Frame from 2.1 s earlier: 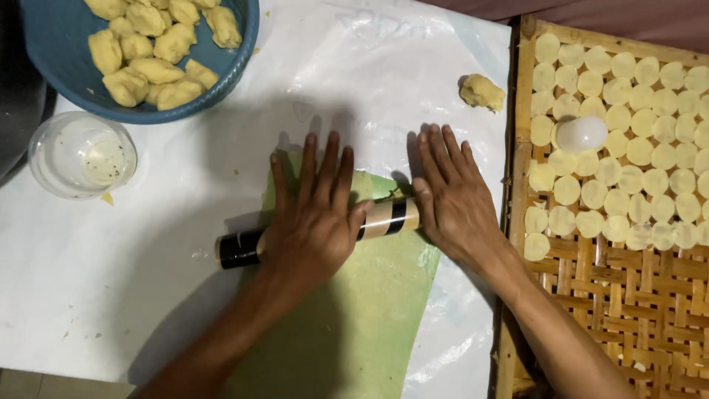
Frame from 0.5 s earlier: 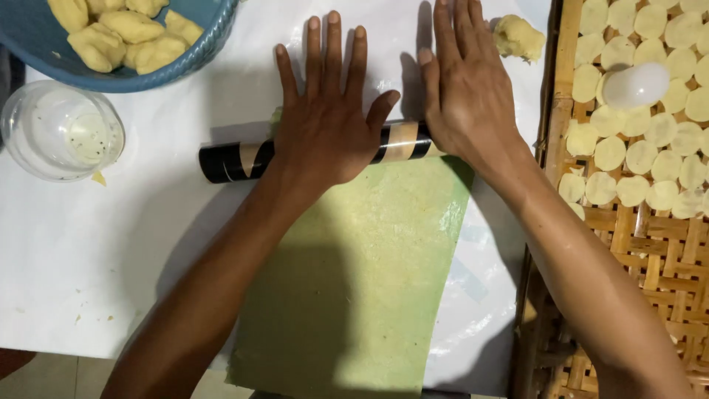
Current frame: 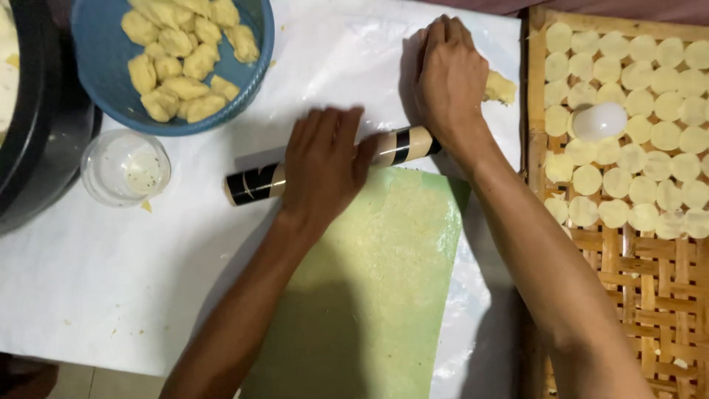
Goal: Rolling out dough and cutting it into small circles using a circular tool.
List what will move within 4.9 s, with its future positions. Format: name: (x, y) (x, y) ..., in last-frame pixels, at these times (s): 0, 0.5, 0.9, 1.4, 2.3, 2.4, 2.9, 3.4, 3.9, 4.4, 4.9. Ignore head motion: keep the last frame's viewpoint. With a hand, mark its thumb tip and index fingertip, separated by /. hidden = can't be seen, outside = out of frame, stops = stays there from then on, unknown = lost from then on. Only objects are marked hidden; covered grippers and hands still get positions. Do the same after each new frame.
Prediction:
black-striped rolling pin: (335, 164) (334, 136) (333, 114) (332, 119) (338, 192) (335, 192) (326, 181) (322, 182) (336, 197) (329, 141) (330, 131)
small dough scrap: hidden (394, 144) (390, 137) (392, 194) (390, 156) (390, 156) (390, 156) (390, 156) (390, 156) hidden hidden
left hand: (380, 132)/(361, 110) (340, 112)/(314, 126) (331, 87)/(312, 103) (332, 92)/(313, 107) (358, 204)/(352, 168) (358, 204)/(349, 169) (361, 177)/(334, 128) (359, 165)/(331, 116) (336, 207)/(359, 172) (377, 101)/(352, 55) (364, 109)/(343, 103)
right hand: (426, 31)/(434, 42) (447, 101)/(447, 105) (403, 137)/(403, 127) (394, 191)/(385, 186) (434, 167)/(436, 130) (421, 164)/(427, 122) (410, 149)/(419, 103) (401, 140)/(415, 99) (411, 212)/(419, 167) (398, 85)/(412, 50) (423, 30)/(424, 43)

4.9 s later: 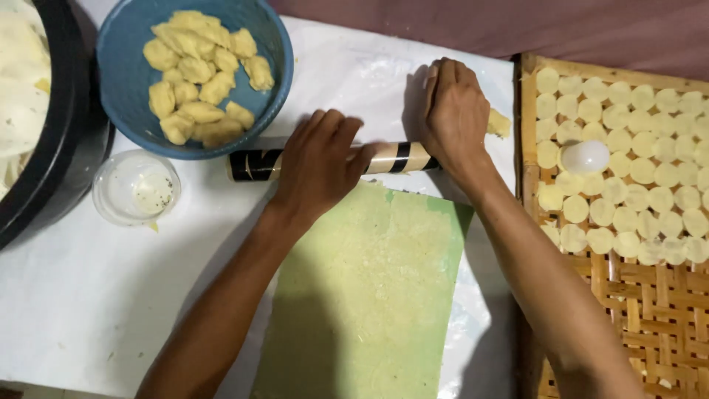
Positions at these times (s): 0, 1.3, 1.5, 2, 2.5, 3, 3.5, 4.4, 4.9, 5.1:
black-striped rolling pin: (341, 161) (351, 136) (349, 142) (347, 181) (325, 212) (327, 180) (329, 155) (324, 148) (330, 145) (331, 143)
small dough scrap: hidden (391, 207) (392, 201) (388, 180) (388, 180) (388, 180) (388, 180) (388, 180) (360, 165) (356, 164)
left hand: (376, 142)/(356, 134) (362, 112)/(342, 122) (373, 160)/(352, 127) (360, 206)/(352, 158) (357, 225)/(356, 195) (363, 179)/(353, 136) (364, 104)/(344, 59) (349, 121)/(328, 126) (351, 115)/(331, 123) (351, 114)/(333, 124)
right hand: (435, 71)/(433, 83) (399, 208)/(398, 194) (400, 200)/(401, 188) (424, 198)/(418, 184) (403, 216)/(414, 174) (405, 178)/(419, 136) (421, 100)/(440, 62) (421, 159)/(432, 157) (368, 179)/(368, 177) (362, 178)/(364, 180)

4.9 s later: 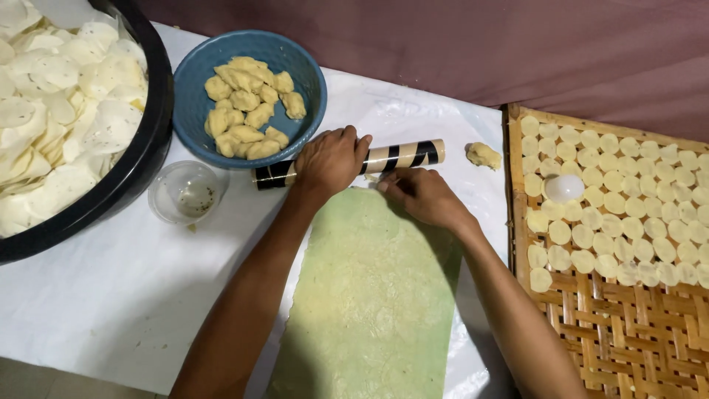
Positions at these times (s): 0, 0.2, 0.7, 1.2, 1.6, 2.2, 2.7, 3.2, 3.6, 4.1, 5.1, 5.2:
black-striped rolling pin: (349, 164) (350, 163) (351, 160) (353, 163) (348, 162) (349, 164) (348, 165) (341, 208) (335, 190) (337, 177) (338, 160) (337, 160)
small dough scrap: (374, 181) (370, 182) (359, 181) (375, 176) (438, 183) (395, 207) (393, 206) (387, 190) (387, 190) (387, 190) (396, 191) (402, 186)
left hand: (368, 139)/(350, 147) (368, 139)/(352, 148) (369, 134)/(353, 146) (366, 134)/(351, 150) (364, 135)/(350, 150) (364, 135)/(350, 150) (374, 175)/(357, 156) (371, 222)/(380, 184) (381, 191)/(368, 151) (382, 161)/(364, 129) (355, 165)/(332, 157) (352, 162)/(330, 158)
right hand: (383, 188)/(382, 189) (377, 190)/(378, 193) (354, 185)/(363, 195) (380, 170)/(380, 176) (431, 189)/(434, 180) (394, 217)/(389, 206) (392, 204)/(397, 194) (421, 212)/(424, 183) (401, 191)/(410, 155) (400, 171)/(413, 141) (396, 193)/(403, 202) (404, 180)/(405, 192)

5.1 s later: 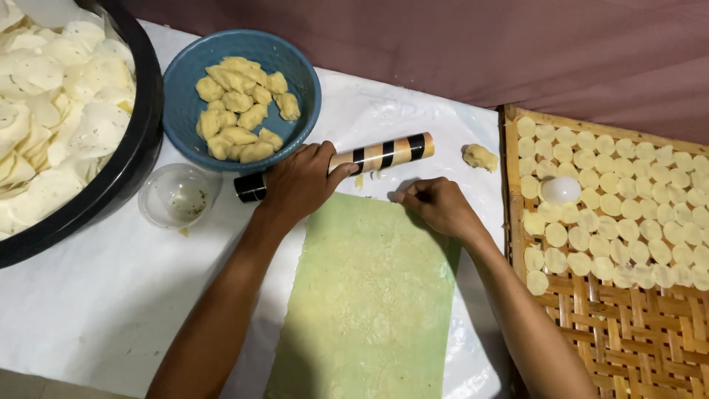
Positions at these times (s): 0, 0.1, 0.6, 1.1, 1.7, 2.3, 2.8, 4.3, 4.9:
black-striped rolling pin: (335, 165) (334, 165) (334, 161) (335, 155) (328, 152) (336, 159) (365, 173) (339, 257) (365, 273)
small dough scrap: (395, 195) (401, 189) (393, 162) (364, 180) (464, 246) (449, 268) (451, 273) (423, 273) hidden
green plastic sheet with rolled dough: (363, 304) (363, 304) (363, 304) (363, 304) (363, 304) (363, 304) (362, 307) (345, 308) (345, 308)
left hand: (352, 170)/(329, 161) (349, 167)/(327, 163) (348, 158)/(326, 163) (347, 146)/(325, 159) (339, 137)/(321, 155) (348, 145)/(325, 165) (380, 189)/(343, 178) (355, 272)/(331, 252) (384, 294)/(383, 255)
right hand: (394, 197)/(401, 206) (402, 184)/(404, 196) (394, 164)/(397, 166) (370, 182)/(365, 172) (481, 254)/(476, 245) (460, 288)/(454, 269) (466, 232)/(469, 228) (427, 282)/(421, 270) (471, 284)/(477, 253)

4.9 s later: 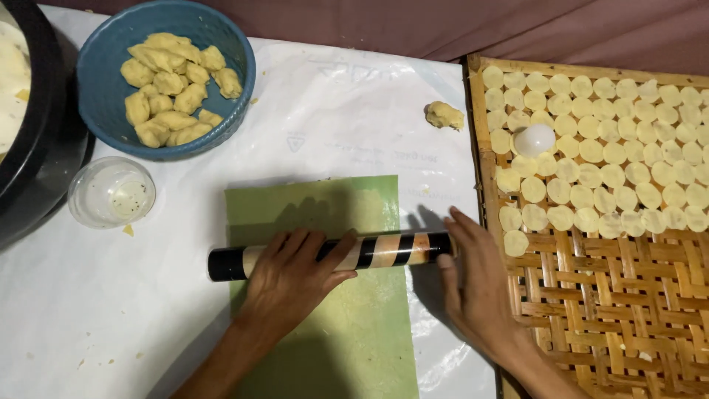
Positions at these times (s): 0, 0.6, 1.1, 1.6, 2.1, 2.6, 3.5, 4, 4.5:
black-striped rolling pin: (332, 255) (326, 220) (325, 222) (326, 237) (325, 203) (317, 200) (321, 214) (322, 209) (325, 209)
left hand: (355, 274)/(349, 234) (351, 200)/(346, 155) (351, 194)/(334, 148) (342, 252)/(340, 217) (343, 213)/(353, 185) (352, 193)/(336, 151) (366, 232)/(345, 183) (365, 184)/(340, 143) (366, 183)/(344, 145)
right hand: (443, 256)/(448, 223) (398, 186)/(401, 149) (395, 176)/(406, 137) (409, 221)/(408, 175) (399, 167)/(404, 136) (386, 146)/(397, 113) (391, 184)/(395, 143) (381, 164)/(390, 127) (411, 217)/(414, 192)

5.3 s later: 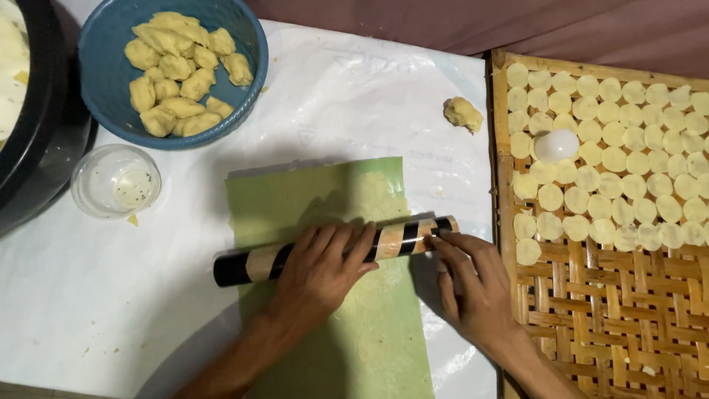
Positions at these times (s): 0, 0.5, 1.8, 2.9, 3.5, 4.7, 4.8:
black-striped rolling pin: (337, 250) (323, 218) (341, 272) (321, 200) (325, 205) (312, 171) (310, 172)
left hand: (376, 264)/(371, 224) (370, 185)/(350, 136) (395, 317)/(378, 263) (375, 148)/(345, 98) (378, 206)/(351, 186) (361, 168)/(334, 146) (358, 169)/(332, 147)
right hand: (444, 265)/(438, 240) (397, 177)/(406, 135) (421, 307)/(430, 257) (388, 132)/(402, 93) (514, 126)/(514, 112) (412, 196)/(410, 189) (401, 191)/(402, 187)

